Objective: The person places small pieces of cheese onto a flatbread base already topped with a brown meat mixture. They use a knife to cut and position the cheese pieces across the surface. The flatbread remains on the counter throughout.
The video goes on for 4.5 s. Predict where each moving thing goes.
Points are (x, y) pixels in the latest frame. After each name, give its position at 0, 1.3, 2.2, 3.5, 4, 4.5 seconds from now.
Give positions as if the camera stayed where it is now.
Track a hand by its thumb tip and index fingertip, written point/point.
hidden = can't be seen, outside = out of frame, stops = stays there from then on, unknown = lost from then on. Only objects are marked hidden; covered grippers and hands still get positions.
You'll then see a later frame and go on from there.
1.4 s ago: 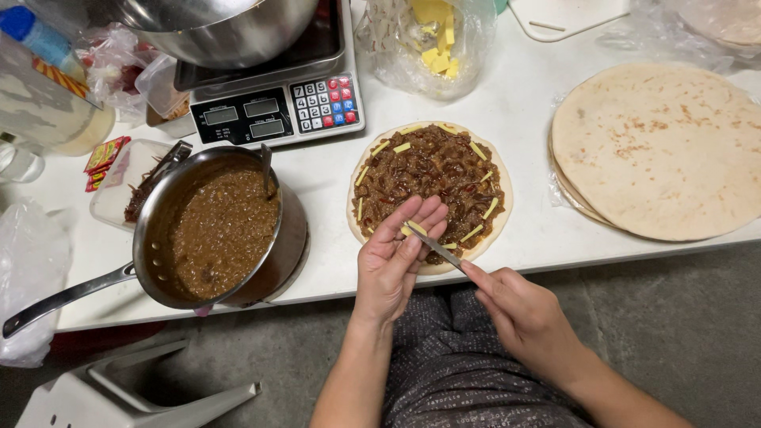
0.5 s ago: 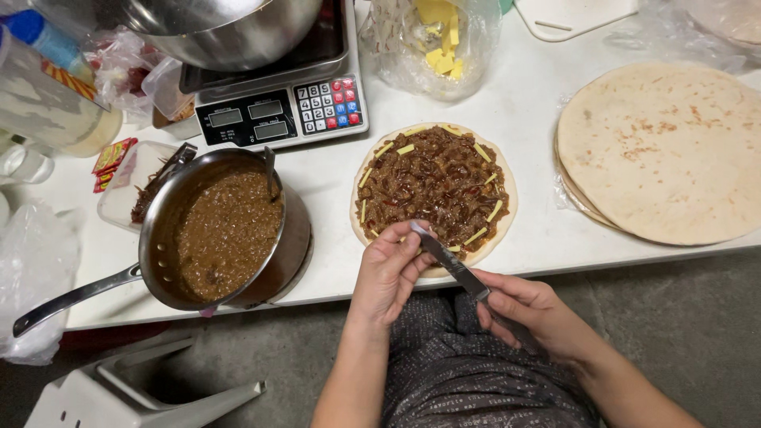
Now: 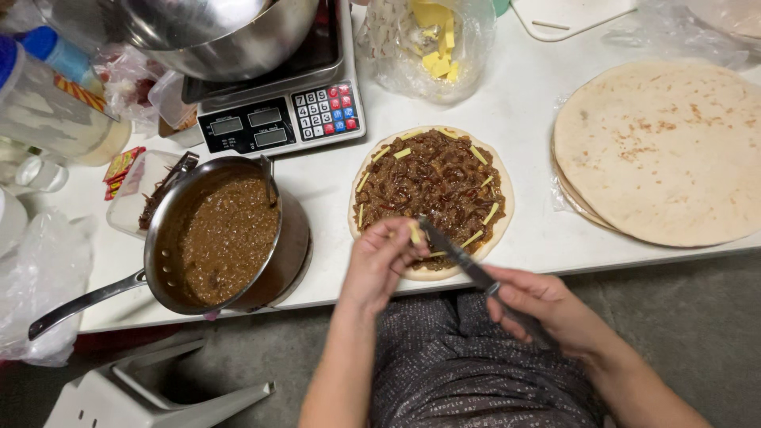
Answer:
kitchen knife with dark handle: (489, 284) (495, 273) (451, 272) (469, 275) (484, 280) (536, 264)
small yellow cheese chunk: hidden (396, 195) (402, 232) (409, 239) hidden hidden
thin yellow cheese strip: (415, 234) (409, 258) stops
left hand: (411, 226)/(419, 223) (404, 203)/(414, 175) (403, 238)/(389, 192) (401, 226)/(407, 202) (417, 227)/(426, 221) (408, 149)/(417, 137)
right hand: (503, 291)/(476, 267) (508, 291)/(490, 259) (471, 305)/(455, 270) (479, 291)/(462, 259) (500, 288)/(473, 268) (550, 272)/(527, 246)

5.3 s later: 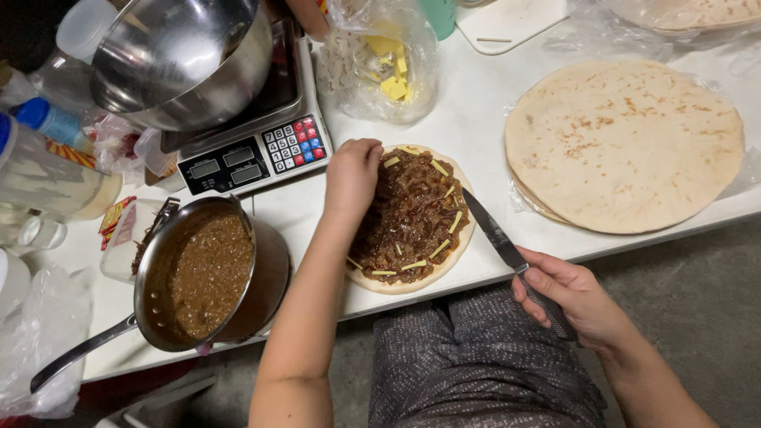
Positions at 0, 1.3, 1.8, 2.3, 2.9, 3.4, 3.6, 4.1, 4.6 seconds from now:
kitchen knife with dark handle: (518, 264) (415, 274) (418, 269) (435, 282) (439, 304) (467, 283) (476, 280) stops
small yellow cheese chunk: hidden (367, 241) (366, 242) (376, 250) hidden hidden hidden hidden (338, 213)
thin yellow cheese strip: hidden hidden hidden hidden hidden (362, 247) (356, 238) (345, 218) hidden
left hand: (376, 151)/(377, 148) (368, 247)/(355, 208) (370, 248)/(358, 209) (368, 247)/(371, 224) (360, 269)/(369, 262) (352, 245)/(359, 236) (337, 220)/(337, 216) (342, 213)/(338, 210) (349, 215)/(357, 195)
right hand: (533, 275)/(512, 250) (436, 303)/(415, 269) (437, 293)/(416, 261) (445, 297)/(427, 268) (453, 309)/(430, 299) (481, 292)/(457, 276) (489, 288)/(465, 271) (493, 288)/(468, 274) (486, 290)/(465, 275)

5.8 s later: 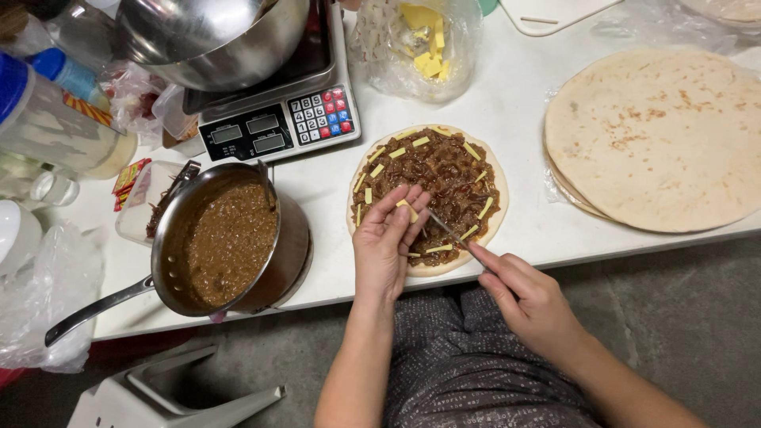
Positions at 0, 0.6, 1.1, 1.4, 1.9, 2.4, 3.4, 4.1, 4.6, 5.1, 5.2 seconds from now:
kitchen knife with dark handle: (468, 248) (460, 255) (458, 256) (458, 252) (465, 261) (480, 274) (551, 251) (508, 264) (466, 258) stops
small yellow cheese chunk: (407, 209) (408, 212) (407, 213) (407, 214) (403, 223) hidden hidden (427, 191) (419, 213) stops
left hand: (407, 208)/(406, 187) (406, 217)/(399, 188) (405, 217)/(400, 191) (407, 219)/(401, 192) (396, 217)/(404, 199) (412, 220)/(417, 214) (434, 151)/(452, 142) (424, 181)/(437, 162) (419, 216)/(420, 179) (416, 222)/(419, 183) (415, 222)/(418, 183)
right hand: (480, 280)/(471, 241) (473, 285)/(461, 247) (472, 284)/(461, 246) (473, 279)/(460, 242) (474, 285)/(460, 253) (494, 281)/(468, 265) (566, 261)/(540, 240) (517, 276)/(499, 251) (479, 286)/(468, 249) stops

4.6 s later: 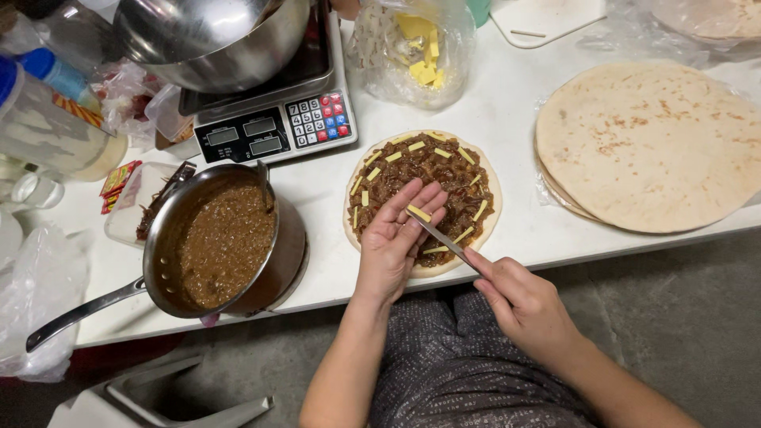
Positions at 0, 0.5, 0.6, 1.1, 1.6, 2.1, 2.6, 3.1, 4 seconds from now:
kitchen knife with dark handle: (465, 257) (463, 258) (464, 257) (463, 255) (475, 257) (478, 284) (497, 266) (497, 265) (461, 263)
small yellow cheese chunk: (419, 213) (417, 217) (417, 217) (416, 218) (416, 228) hidden hidden hidden (396, 218)
thin yellow cheese strip: hidden hidden hidden hidden (402, 218) (392, 220) (382, 222) (373, 224) hidden
left hand: (419, 216)/(420, 180) (416, 221)/(418, 183) (415, 221)/(417, 183) (414, 223)/(417, 185) (410, 219)/(417, 193) (411, 235)/(418, 229) (355, 222)/(360, 210) (358, 227)/(372, 215) (402, 223)/(401, 190)
right hand: (477, 284)/(467, 248) (477, 287)/(466, 249) (477, 287)/(466, 249) (475, 280)/(463, 246) (481, 279)/(469, 247) (493, 290)/(467, 277) (511, 276)/(487, 257) (508, 272)/(485, 255) (472, 290)/(458, 253)

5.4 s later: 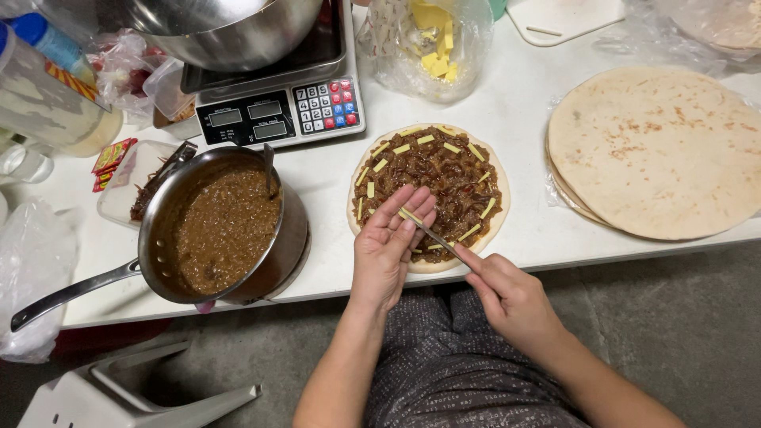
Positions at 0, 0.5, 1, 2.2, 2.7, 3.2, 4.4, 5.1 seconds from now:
kitchen knife with dark handle: (460, 257) (469, 280) (491, 264) (481, 267) (461, 255) (462, 256) (484, 270) (515, 271)
left hand: (412, 219)/(412, 186) (409, 225)/(416, 210) (377, 218)/(383, 208) (406, 214)/(416, 188) (418, 213)/(424, 183) (415, 215)/(424, 185) (422, 208)/(430, 196) (402, 215)/(411, 205)
right hand: (467, 278)/(456, 244) (481, 289)/(457, 273) (502, 272)/(478, 257) (490, 283)/(475, 256) (477, 287)/(464, 249) (473, 283)/(461, 246) (498, 278)/(472, 264) (527, 279)/(510, 281)

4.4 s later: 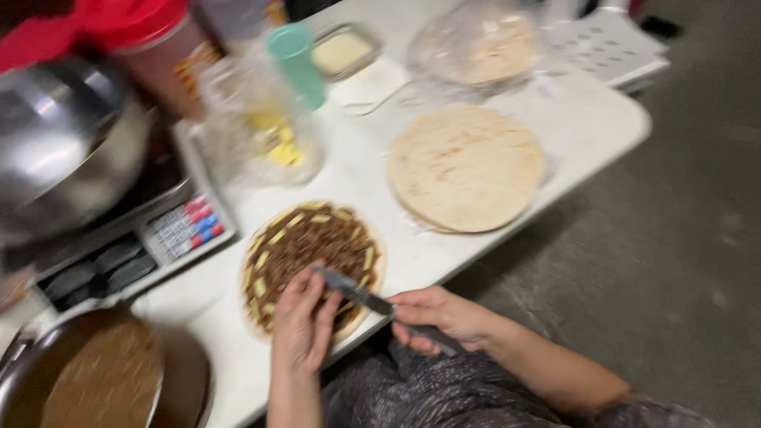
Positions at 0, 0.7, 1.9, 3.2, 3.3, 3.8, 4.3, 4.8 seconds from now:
kitchen knife with dark handle: (389, 310) (415, 299) (415, 294) (373, 293) (375, 291) (406, 299) (425, 281) (431, 273)
small yellow cheese chunk: hidden hidden (312, 291) (320, 271) (321, 269) (329, 265) hidden hidden
thin yellow cheese strip: hidden hidden hidden hidden (318, 272) (330, 274) (342, 275) (353, 276)
left hand: (314, 279)/(319, 265) (298, 294)/(304, 281) (310, 284)/(319, 267) (317, 278)/(310, 255) (319, 277)/(311, 254) (331, 272)/(331, 258) (355, 273)/(351, 261) (350, 247)/(351, 239)
right hand: (401, 312)/(378, 310) (426, 301)/(415, 309) (427, 300)/(406, 290) (388, 310)/(369, 284) (393, 311)/(375, 285) (420, 301)/(397, 300) (437, 284)/(416, 281) (443, 278)/(419, 269)

